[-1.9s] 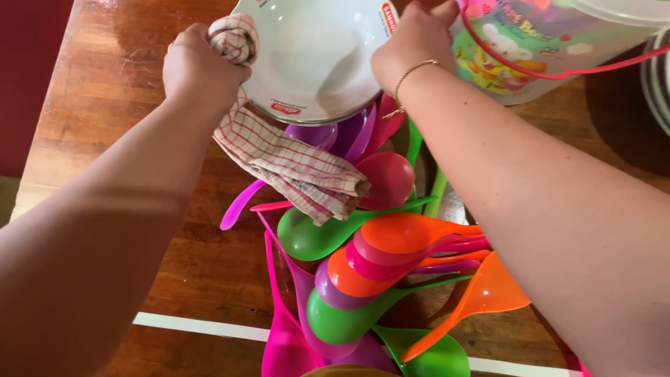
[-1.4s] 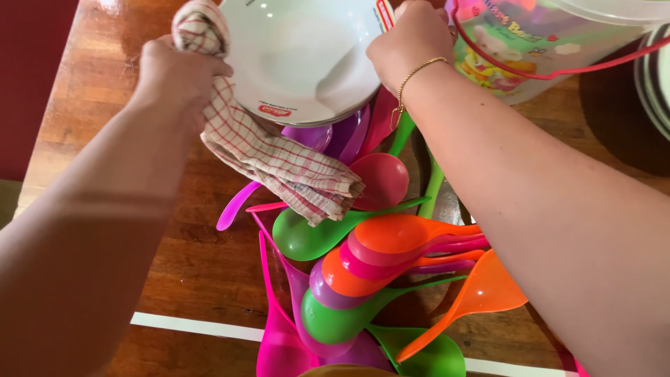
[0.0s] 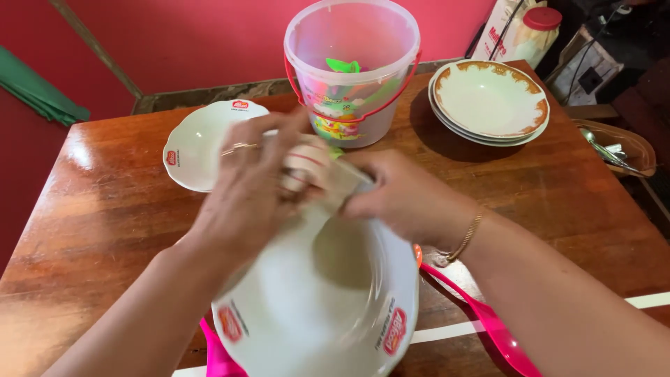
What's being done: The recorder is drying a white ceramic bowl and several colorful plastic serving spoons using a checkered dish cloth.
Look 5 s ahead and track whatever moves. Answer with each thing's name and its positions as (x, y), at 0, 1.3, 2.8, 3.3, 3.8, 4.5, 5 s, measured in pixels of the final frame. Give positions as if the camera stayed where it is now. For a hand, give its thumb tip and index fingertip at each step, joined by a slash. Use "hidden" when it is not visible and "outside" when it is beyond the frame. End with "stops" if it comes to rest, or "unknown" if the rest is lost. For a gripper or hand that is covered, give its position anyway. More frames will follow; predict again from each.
white ceramic bowl with red logos: (317, 278) (336, 253) (316, 224) (320, 268) (330, 264) (328, 249) (333, 246)
red and white checkered dish cloth: (312, 173) (223, 205) (227, 197) (299, 200) (254, 220) (260, 202) (245, 212)
left hand: (310, 200)/(304, 114) (252, 202)/(236, 144) (266, 166)/(257, 150) (304, 212)/(339, 138) (298, 206)/(302, 153) (282, 197)/(287, 120) (285, 190)/(283, 147)
right hand: (345, 214)/(322, 191) (368, 202)/(334, 168) (364, 148)/(344, 129) (352, 228)/(310, 196) (334, 188)/(313, 168) (349, 201)/(315, 159) (355, 159)/(327, 147)

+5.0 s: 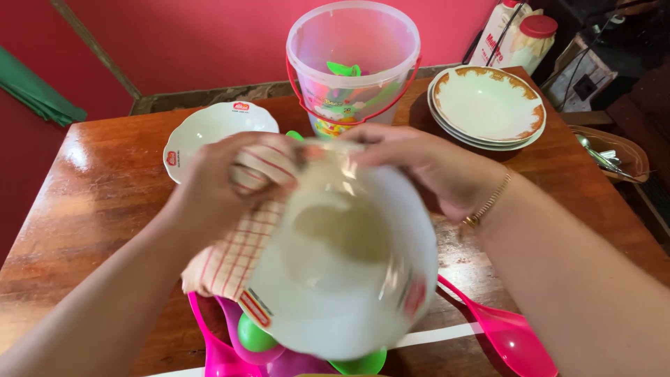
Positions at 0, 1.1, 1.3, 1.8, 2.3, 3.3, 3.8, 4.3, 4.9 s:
white ceramic bowl with red logos: (337, 249) (343, 275) (324, 224) (322, 237) (321, 248) (331, 254) (308, 190) (321, 231) (306, 201)
red and white checkered dish cloth: (249, 215) (268, 221) (228, 223) (264, 196) (247, 210) (275, 203) (224, 220) stops
left hand: (289, 193)/(288, 150) (309, 213)/(318, 149) (268, 179)/(257, 162) (274, 179)/(306, 93) (281, 178)/(276, 132) (306, 195)/(322, 108) (244, 160)/(234, 151) (260, 185)/(252, 114) (245, 157)/(236, 156)
right hand: (361, 163)/(332, 151) (359, 218)/(326, 193) (367, 166)/(338, 142) (354, 195)/(333, 171) (344, 185)/(316, 145) (356, 198)/(325, 160) (364, 211)/(345, 182) (373, 212)/(346, 178) (365, 203)/(350, 144)

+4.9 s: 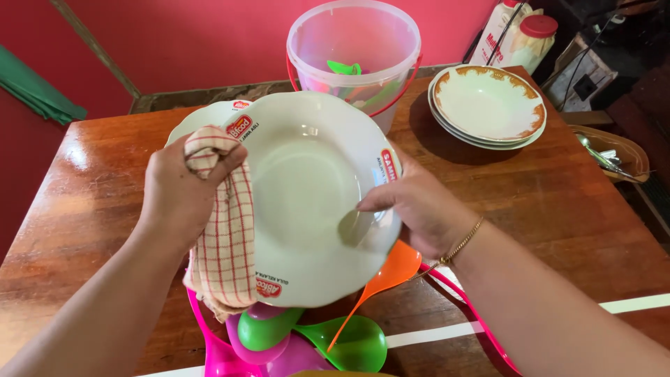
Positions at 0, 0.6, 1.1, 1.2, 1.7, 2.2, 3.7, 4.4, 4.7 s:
white ceramic bowl with red logos: (306, 199) (330, 260) (304, 188) (316, 219) (324, 267) (308, 194) (325, 241) (309, 189) (323, 253)
red and white checkered dish cloth: (224, 218) (269, 217) (221, 211) (232, 216) (255, 231) (237, 237) (253, 219) (240, 235) (264, 237)
left hand: (244, 154)/(235, 153) (309, 195)/(311, 128) (240, 137)/(228, 116) (251, 153)/(253, 83) (306, 199)/(306, 124) (241, 154)/(230, 153) (294, 193)/(307, 104) (232, 142)/(219, 158) (308, 166)/(304, 106)
right hand: (364, 202)/(350, 142) (352, 206)/(316, 171) (351, 192)/(341, 147) (352, 200)/(331, 158) (340, 211)/(303, 173) (369, 198)/(361, 168) (356, 208)/(327, 181) (360, 181)/(348, 123) (348, 205)/(313, 170)

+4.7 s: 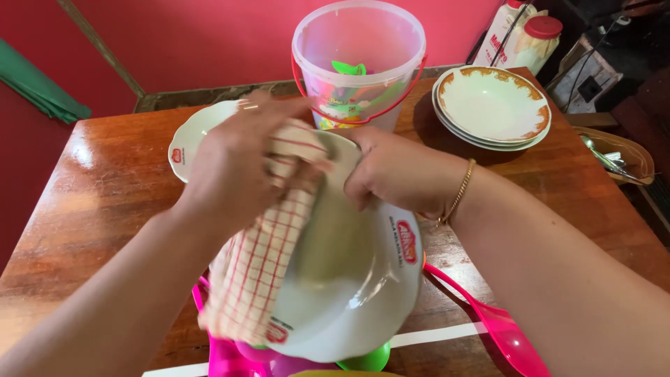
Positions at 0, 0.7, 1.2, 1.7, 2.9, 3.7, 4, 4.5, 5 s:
white ceramic bowl with red logos: (327, 249) (322, 198) (316, 250) (325, 233) (322, 223) (330, 249) (320, 214) (331, 283) (316, 203)
red and white checkered dish cloth: (268, 232) (241, 221) (265, 236) (251, 221) (250, 233) (255, 248) (246, 244) (293, 263) (272, 273)
left hand: (312, 162)/(309, 102) (251, 128)/(248, 120) (288, 176)/(318, 85) (268, 155)/(284, 110) (266, 152)/(261, 119) (285, 196)/(281, 143) (249, 155)/(235, 146) (332, 210)/(354, 125) (298, 191)/(256, 148)
right hand: (352, 201)/(316, 167) (374, 137)/(346, 100) (350, 213)/(302, 161) (361, 189)/(322, 146) (371, 167)/(337, 142) (366, 210)/(344, 192) (371, 142)/(338, 145) (363, 232)/(347, 210) (350, 146)/(320, 144)

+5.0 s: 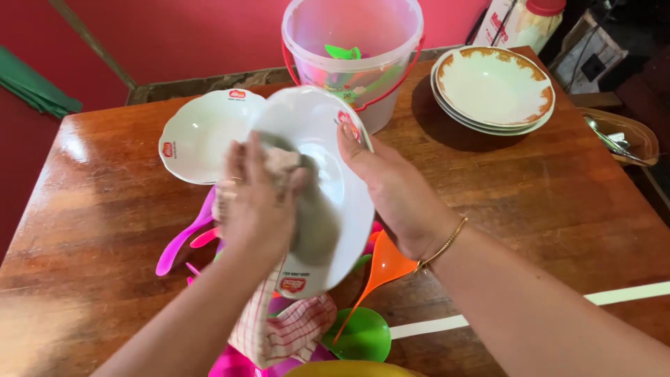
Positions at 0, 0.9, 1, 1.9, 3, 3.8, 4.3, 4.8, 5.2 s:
white ceramic bowl with red logos: (312, 191) (274, 152) (278, 153) (321, 209) (312, 203) (353, 168) (342, 181) (353, 182) (342, 239)
red and white checkered dish cloth: (270, 262) (245, 278) (242, 278) (237, 224) (220, 142) (270, 187) (257, 185) (262, 183) (227, 223)
left hand: (295, 179)/(251, 135) (231, 158)/(242, 140) (199, 146)/(225, 135) (277, 115)/(257, 112) (243, 139)/(218, 128) (286, 193)/(272, 163) (272, 184)/(258, 159) (281, 172)/(256, 151) (359, 166)/(349, 134)
right hand: (345, 130)/(315, 129) (389, 149)/(388, 163) (390, 144)/(380, 169) (343, 138)/(318, 139) (375, 122)/(354, 127) (421, 99)/(398, 97) (404, 109)/(384, 112) (428, 118)/(402, 113) (395, 153)/(370, 142)

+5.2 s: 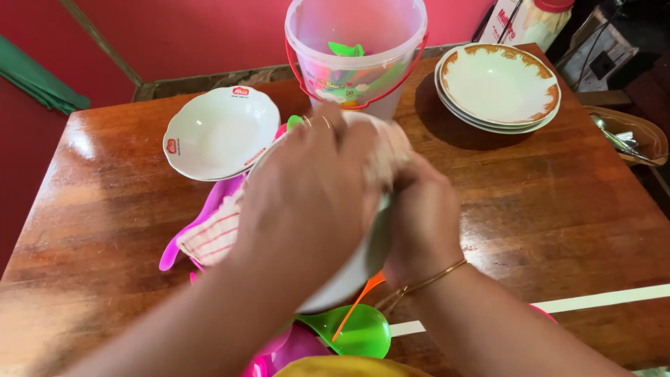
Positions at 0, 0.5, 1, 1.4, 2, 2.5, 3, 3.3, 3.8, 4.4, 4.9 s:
white ceramic bowl with red logos: (340, 241) (320, 220) (335, 221) (328, 195) (320, 244) (334, 240) (330, 210) (331, 213) (321, 219) (323, 248) (339, 238)
red and white checkered dish cloth: (225, 225) (237, 117) (232, 143) (202, 190) (284, 132) (233, 172) (224, 210) (218, 186) (202, 210) (290, 130) (241, 158)
left hand: (357, 169)/(347, 137) (247, 111)/(237, 119) (253, 125)/(260, 116) (244, 103)/(248, 120) (316, 159)/(325, 104) (298, 160)/(301, 138) (256, 112)/(256, 114) (269, 151)/(278, 112) (257, 134)/(255, 129) (320, 145)/(328, 106) (308, 141)/(315, 126)
right hand: (393, 156)/(369, 145) (380, 126)/(343, 126) (360, 118)/(326, 129) (383, 82)/(335, 90) (329, 174)/(312, 160) (326, 158)/(302, 152) (363, 127)/(336, 137) (374, 125)/(345, 135) (370, 103)/(341, 135) (343, 151)/(326, 161) (350, 116)/(330, 156)

